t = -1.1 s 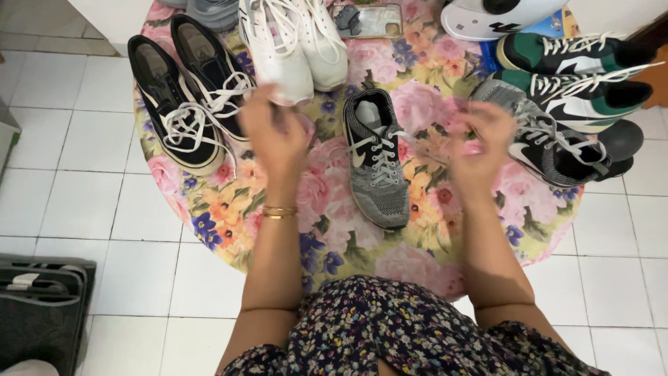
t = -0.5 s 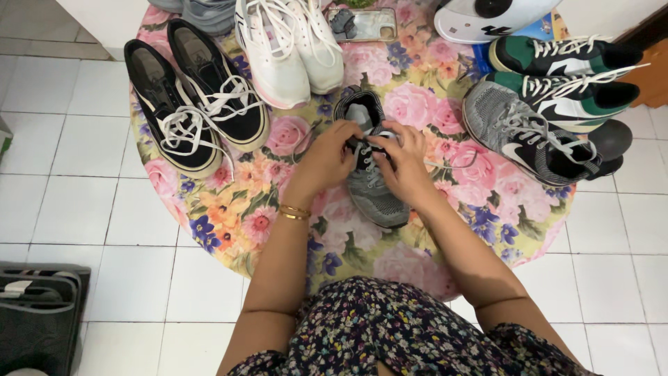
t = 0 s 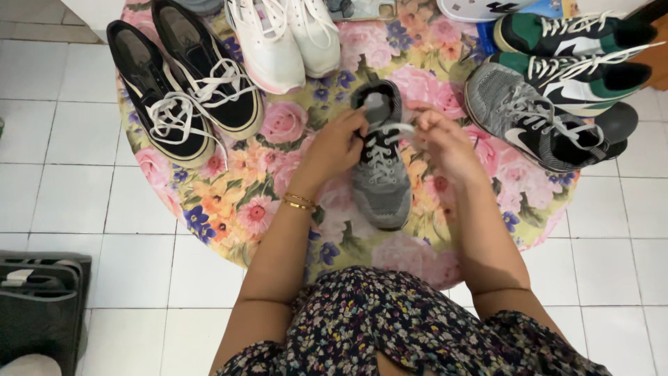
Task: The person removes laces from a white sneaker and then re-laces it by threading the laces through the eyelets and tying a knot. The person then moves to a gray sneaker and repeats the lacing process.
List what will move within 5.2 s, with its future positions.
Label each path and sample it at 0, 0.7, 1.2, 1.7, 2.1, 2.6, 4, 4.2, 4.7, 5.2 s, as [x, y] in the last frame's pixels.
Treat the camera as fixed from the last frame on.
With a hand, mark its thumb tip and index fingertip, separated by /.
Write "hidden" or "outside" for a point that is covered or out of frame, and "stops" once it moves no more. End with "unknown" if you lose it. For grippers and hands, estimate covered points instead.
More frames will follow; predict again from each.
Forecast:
gray knit Nike sneaker: [380, 157] [387, 161] [385, 158] [373, 168] [380, 165] [377, 164] [377, 170] stops
gray shoelace: [390, 134] [400, 139] [374, 131] [369, 144] [383, 122] [395, 155] [387, 157] [389, 157] [390, 155] [387, 151]
left hand: [357, 139]/[363, 131] [388, 141]/[385, 130] [355, 122]/[355, 114] [351, 139]/[354, 129] [356, 115]/[351, 108] [409, 169]/[405, 140] [382, 166]/[374, 151] [384, 164]/[379, 154] [394, 166]/[384, 133] [387, 139]/[381, 147]
right hand: [420, 133]/[421, 134] [421, 134]/[419, 133] [371, 153]/[380, 125] [360, 152]/[372, 127] [403, 128]/[396, 124] [406, 136]/[392, 138] [388, 151]/[386, 132] [388, 151]/[392, 135] [397, 136]/[397, 137] [396, 137]/[397, 138]

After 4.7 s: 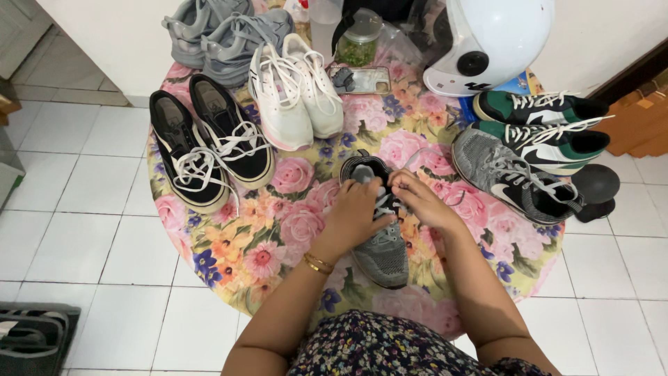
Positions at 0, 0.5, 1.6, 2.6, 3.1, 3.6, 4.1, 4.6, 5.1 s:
gray knit Nike sneaker: [378, 223] [376, 224] [375, 221] [372, 220] [372, 223] [378, 224] [389, 224] [394, 215] [388, 218]
gray shoelace: [387, 207] [385, 204] [378, 201] [361, 204] [381, 216] [389, 211] [402, 211] [403, 200] [410, 195]
left hand: [391, 216]/[381, 188] [384, 192]/[379, 200] [346, 170]/[356, 179] [325, 164]/[314, 151] [382, 205]/[385, 182] [384, 215]/[374, 194] [380, 218]/[383, 208] [376, 212]/[381, 206] [370, 209]/[372, 206]
right hand: [393, 190]/[393, 192] [392, 191]/[393, 192] [389, 195]/[392, 192] [382, 214]/[385, 209] [387, 215]/[384, 211] [393, 208]/[398, 210] [407, 200]/[412, 207] [423, 186]/[412, 191] [459, 178]/[443, 183]

